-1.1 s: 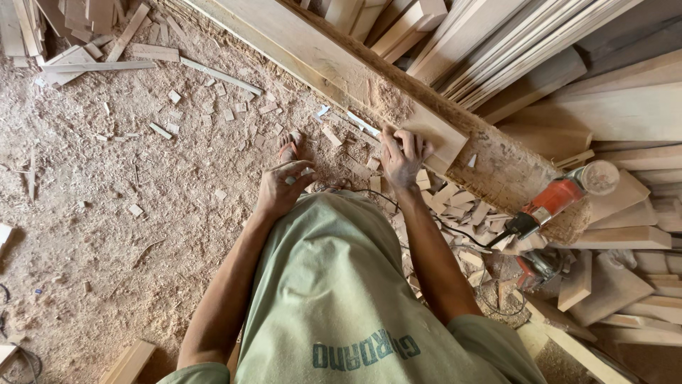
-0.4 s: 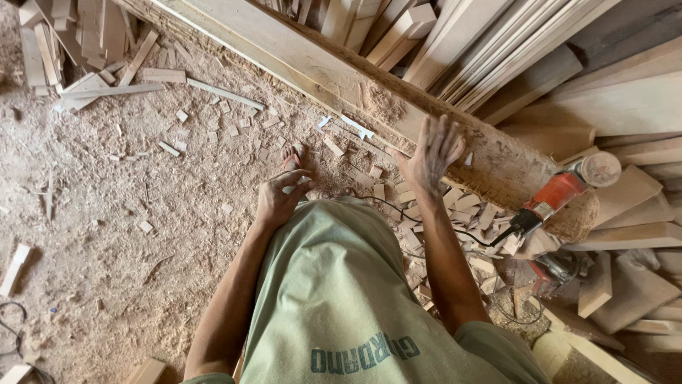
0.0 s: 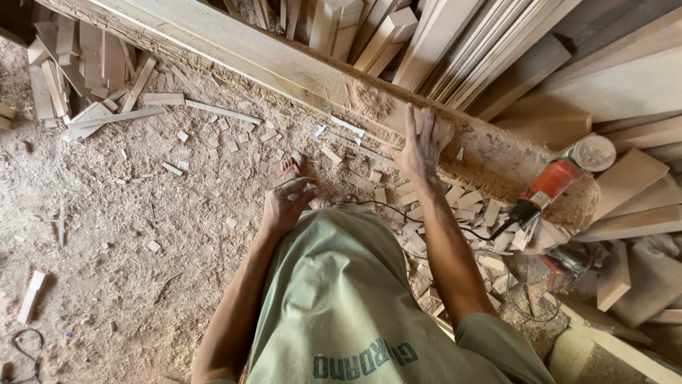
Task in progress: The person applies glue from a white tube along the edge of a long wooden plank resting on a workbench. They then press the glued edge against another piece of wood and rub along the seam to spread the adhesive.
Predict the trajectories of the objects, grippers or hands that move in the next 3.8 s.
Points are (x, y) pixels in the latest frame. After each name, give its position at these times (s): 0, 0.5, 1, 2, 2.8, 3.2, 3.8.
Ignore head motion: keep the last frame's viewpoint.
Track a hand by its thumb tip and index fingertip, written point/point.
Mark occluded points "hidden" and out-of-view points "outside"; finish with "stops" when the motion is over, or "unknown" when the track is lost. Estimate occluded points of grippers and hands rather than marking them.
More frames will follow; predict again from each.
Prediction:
small white glue tube: (295, 195) (300, 195) (297, 195) (328, 180) (370, 164) (388, 158) (392, 128)
left hand: (315, 192)/(316, 185) (320, 192)/(318, 183) (317, 191)/(317, 183) (339, 187)/(337, 176) (361, 184)/(363, 173) (344, 200)/(343, 182) (274, 235)/(274, 234)
right hand: (384, 151)/(414, 105) (364, 146)/(369, 125) (368, 144)/(370, 126) (371, 152)/(378, 132) (351, 190)/(347, 178) (386, 164)/(387, 155) (392, 132)/(396, 125)

